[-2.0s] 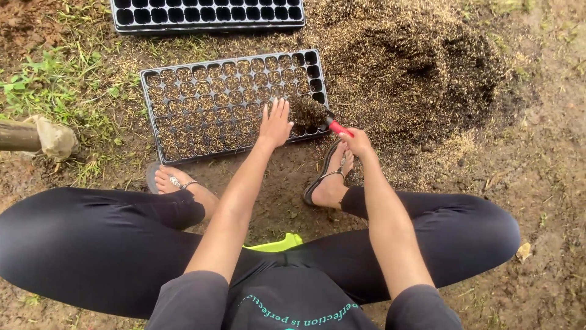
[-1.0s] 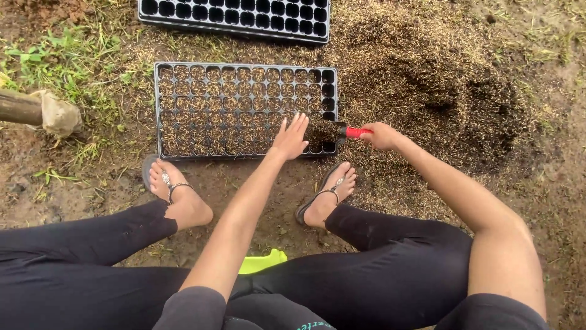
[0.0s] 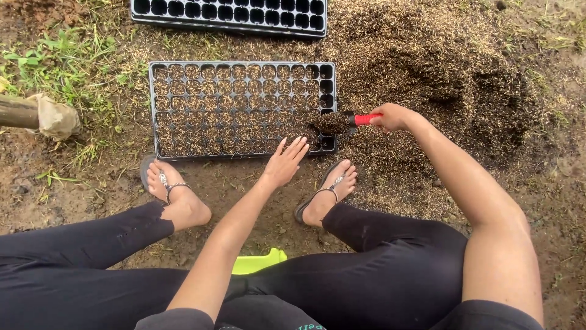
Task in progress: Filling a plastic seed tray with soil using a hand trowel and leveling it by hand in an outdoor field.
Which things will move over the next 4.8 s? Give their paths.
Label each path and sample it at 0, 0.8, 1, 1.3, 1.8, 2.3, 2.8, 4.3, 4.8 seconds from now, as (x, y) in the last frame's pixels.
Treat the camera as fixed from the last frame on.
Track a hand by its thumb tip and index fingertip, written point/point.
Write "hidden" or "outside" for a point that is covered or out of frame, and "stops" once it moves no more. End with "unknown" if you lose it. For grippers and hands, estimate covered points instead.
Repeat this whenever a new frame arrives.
red-handled hand trowel: (349, 120) (354, 119) (353, 115) (349, 119) (341, 123) (348, 121) (357, 122) (347, 127) (349, 85)
left hand: (298, 167)/(308, 145) (320, 156)/(317, 128) (315, 151)/(308, 125) (307, 161)/(307, 137) (309, 148)/(308, 124) (312, 152)/(313, 129) (317, 146)/(311, 121) (321, 151)/(311, 127) (312, 116)/(301, 95)
right hand: (371, 123)/(372, 123) (377, 119)/(374, 120) (376, 116)/(374, 116) (371, 121)/(369, 119) (361, 127)/(360, 126) (370, 124)/(368, 124) (379, 122)/(378, 124) (370, 125)/(367, 130) (368, 93)/(366, 95)

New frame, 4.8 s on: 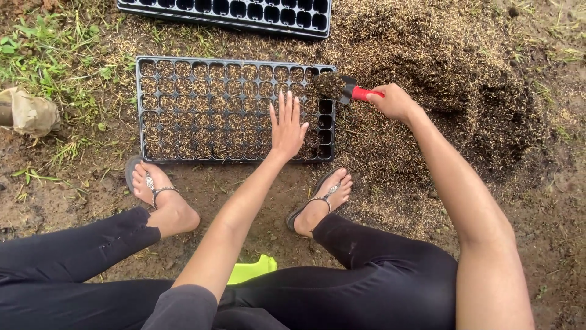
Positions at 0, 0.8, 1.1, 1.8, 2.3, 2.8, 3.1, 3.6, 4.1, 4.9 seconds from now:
red-handled hand trowel: (349, 91) (341, 88) (339, 89) (316, 93) (206, 74) (160, 57) (158, 55) (194, 66) (206, 66) (231, 71)
left hand: (308, 122)/(298, 98) (306, 124)/(296, 100) (309, 104)/(299, 80) (280, 91)/(270, 69) (138, 84)/(134, 71) (142, 80)/(129, 61) (141, 80)/(126, 61) (159, 81)/(142, 58) (163, 88)/(146, 61) (189, 103)/(178, 75)
right hand: (368, 100)/(366, 102) (356, 100)/(356, 103) (357, 102)/(357, 105) (339, 99)/(338, 100) (228, 78)/(229, 79) (175, 60)/(187, 61) (172, 60)/(186, 58) (212, 72)/(220, 73) (226, 75)/(231, 77) (250, 87)/(253, 86)

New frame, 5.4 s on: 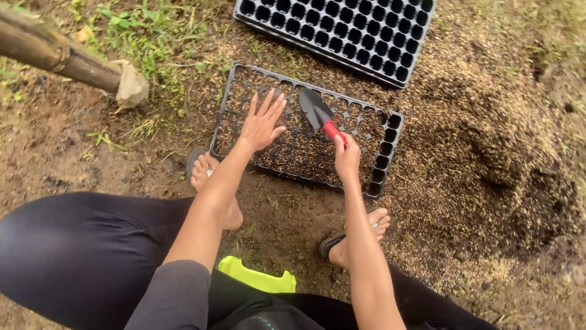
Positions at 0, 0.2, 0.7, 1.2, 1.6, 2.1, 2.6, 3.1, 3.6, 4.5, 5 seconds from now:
red-handled hand trowel: (323, 118) (373, 130) (410, 204) (438, 185) (426, 181) (361, 135) (310, 115) (317, 113) (315, 116) (321, 118) (309, 114)
left hand: (288, 127)/(286, 101) (320, 137)/(322, 115) (419, 188)/(417, 183) (400, 184)/(391, 181) (380, 167)/(368, 171) (298, 121)/(298, 117) (274, 101)/(272, 86) (285, 104)/(279, 85) (282, 108)/(272, 88) (292, 104)/(276, 84) (291, 103)/(279, 82)
right hand: (335, 139)/(335, 136) (370, 155)/(370, 154) (396, 212)/(393, 213) (429, 196)/(421, 194) (413, 195)/(410, 193) (366, 157)/(365, 153) (322, 134)/(324, 130) (324, 134)/(329, 130) (323, 136)/(328, 133) (327, 141)/(330, 137) (315, 137)/(318, 133)

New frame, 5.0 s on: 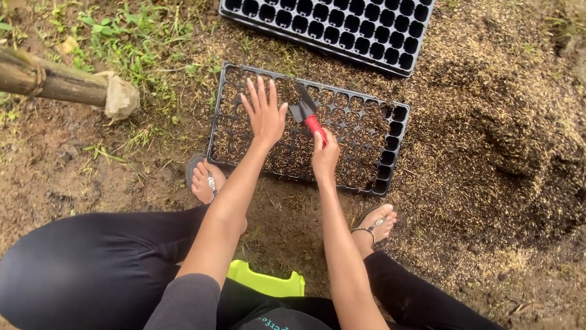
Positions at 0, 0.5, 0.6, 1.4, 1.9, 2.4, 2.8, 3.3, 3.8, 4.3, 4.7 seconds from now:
red-handled hand trowel: (307, 111) (351, 128) (373, 135) (394, 148) (404, 167) (390, 191) (387, 201) (379, 198) (385, 183) (391, 190) (397, 197)
left hand: (287, 101)/(272, 80) (339, 116)/(330, 90) (351, 123)/(346, 98) (381, 141)/(378, 113) (376, 148)/(380, 126) (367, 177)/(374, 155) (363, 195)/(371, 174) (367, 202)/(370, 179) (368, 177)/(369, 154) (385, 189)/(385, 164) (372, 184)/(373, 161)
right hand: (314, 134)/(318, 130) (355, 151)/(356, 147) (375, 158)/(376, 154) (392, 172)/(397, 168) (406, 190)/(406, 186) (395, 214)/(398, 209) (387, 224)/(393, 219) (383, 221)/(387, 217) (385, 207)/(389, 203) (393, 214)/(394, 210) (395, 220)/(398, 217)

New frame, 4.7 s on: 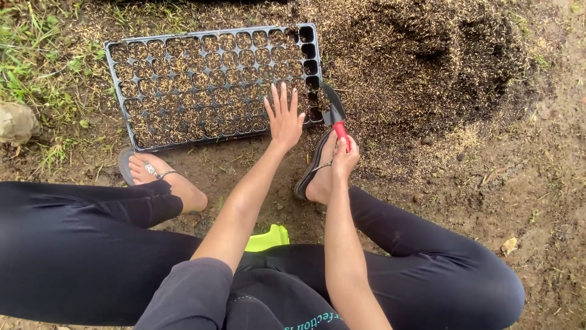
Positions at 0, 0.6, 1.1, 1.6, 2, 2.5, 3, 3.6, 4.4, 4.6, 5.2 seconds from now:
red-handled hand trowel: (335, 116) (329, 111) (313, 108) (303, 68) (293, 64) (299, 64) (272, 80) (233, 72) (156, 100) (165, 91) (146, 98)
left hand: (304, 112)/(296, 89) (301, 104)/(292, 78) (283, 106)/(273, 80) (270, 98)/(259, 71) (269, 98)/(257, 73) (265, 100)/(254, 74) (255, 107)/(244, 84) (198, 106)/(174, 89) (100, 92)/(100, 82) (95, 84)/(100, 74) (100, 88)/(101, 74)
right hand: (340, 139)/(343, 136) (335, 135)/(340, 131) (312, 134)/(324, 127) (304, 96)/(304, 97) (300, 92)/(301, 94) (303, 91)/(306, 95) (278, 107)/(284, 109) (238, 100)/(248, 103) (176, 122)/(178, 131) (179, 120)/(176, 129) (149, 120)/(162, 127)

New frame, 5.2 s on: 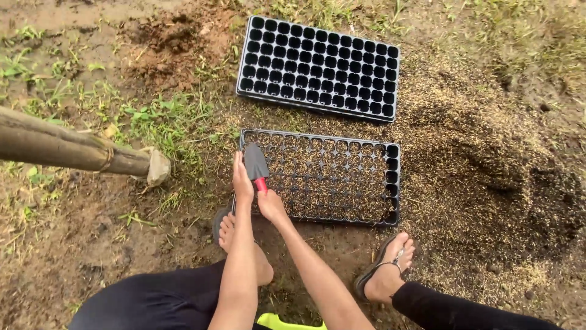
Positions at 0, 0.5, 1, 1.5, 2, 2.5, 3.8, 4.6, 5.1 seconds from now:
red-handled hand trowel: (258, 172) (281, 172) (286, 172) (295, 174) (304, 172) (300, 170) (285, 167) (290, 164) (318, 167)
left hand: (238, 162)/(238, 151) (237, 161)/(236, 150) (240, 163)/(242, 151) (265, 172)/(267, 154) (301, 177)/(290, 168) (292, 161)/(290, 166) (277, 164)/(273, 169) (274, 163)/(274, 166) (285, 167)/(284, 169)
right hand: (257, 191)/(260, 197) (273, 187)/(274, 197) (283, 188)/(282, 196) (291, 189)/(297, 198) (299, 189)/(310, 191) (294, 190)/(298, 194) (281, 184)/(289, 186) (287, 183)/(296, 184) (314, 186)/(322, 188)

